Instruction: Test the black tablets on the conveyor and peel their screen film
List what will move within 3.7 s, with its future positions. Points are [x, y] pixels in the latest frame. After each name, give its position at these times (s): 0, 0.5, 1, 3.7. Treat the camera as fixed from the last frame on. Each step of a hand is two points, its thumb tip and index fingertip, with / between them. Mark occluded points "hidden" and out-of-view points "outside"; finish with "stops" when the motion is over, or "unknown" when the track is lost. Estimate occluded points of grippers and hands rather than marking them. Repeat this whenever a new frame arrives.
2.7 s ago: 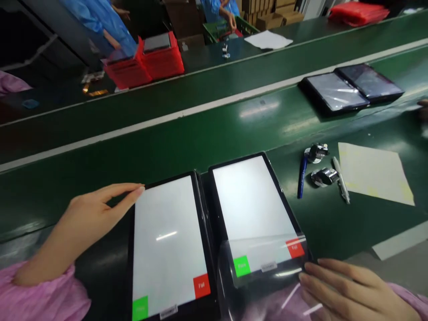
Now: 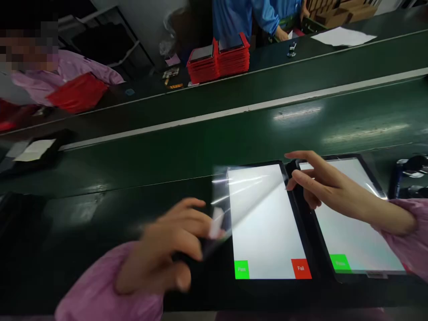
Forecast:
black tablet: [266, 221] [266, 221] [266, 221] [251, 222]
black tablet: [351, 214] [351, 214] [351, 214] [343, 218]
clear screen film: [244, 201] [256, 251] [267, 299] hidden

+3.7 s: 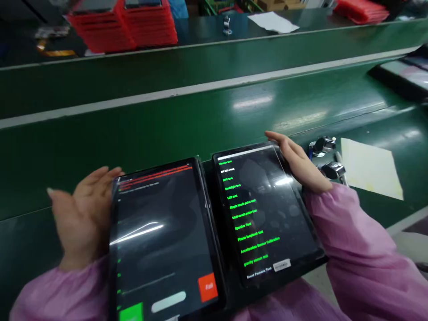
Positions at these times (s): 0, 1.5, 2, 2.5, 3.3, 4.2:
black tablet: [164, 245] [173, 210] [182, 207] [169, 265] stops
black tablet: [266, 212] [266, 241] stops
left hand: [57, 180]/[114, 167] [116, 165]/[160, 179] [146, 161]/[159, 169] [92, 195]/[120, 182] [82, 296]/[89, 262] [132, 215]/[144, 196]

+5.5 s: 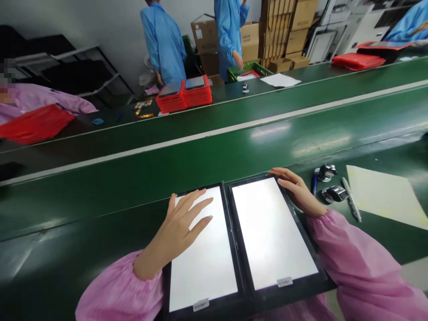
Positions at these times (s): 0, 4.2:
black tablet: [273, 232] [268, 138]
left hand: [206, 215]/[212, 201] [231, 196]/[241, 190]

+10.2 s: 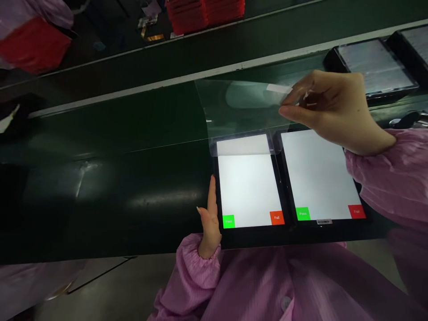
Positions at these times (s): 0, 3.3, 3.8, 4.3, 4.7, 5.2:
black tablet: [249, 181] [285, 165] [285, 165] [233, 187] [245, 185] [248, 188]

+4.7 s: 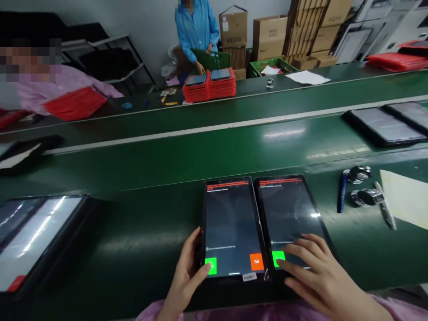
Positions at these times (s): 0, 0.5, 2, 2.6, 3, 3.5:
left hand: [204, 260]/[197, 230] [216, 196]/[219, 189] [210, 198]/[212, 192] [209, 202]/[212, 193] [216, 204]/[219, 192] [251, 225]/[242, 193]
right hand: [289, 278]/[281, 269] [265, 192]/[266, 188] [273, 190]/[267, 187] [300, 183]/[295, 169] [300, 191]/[293, 170] [304, 179]/[296, 170]

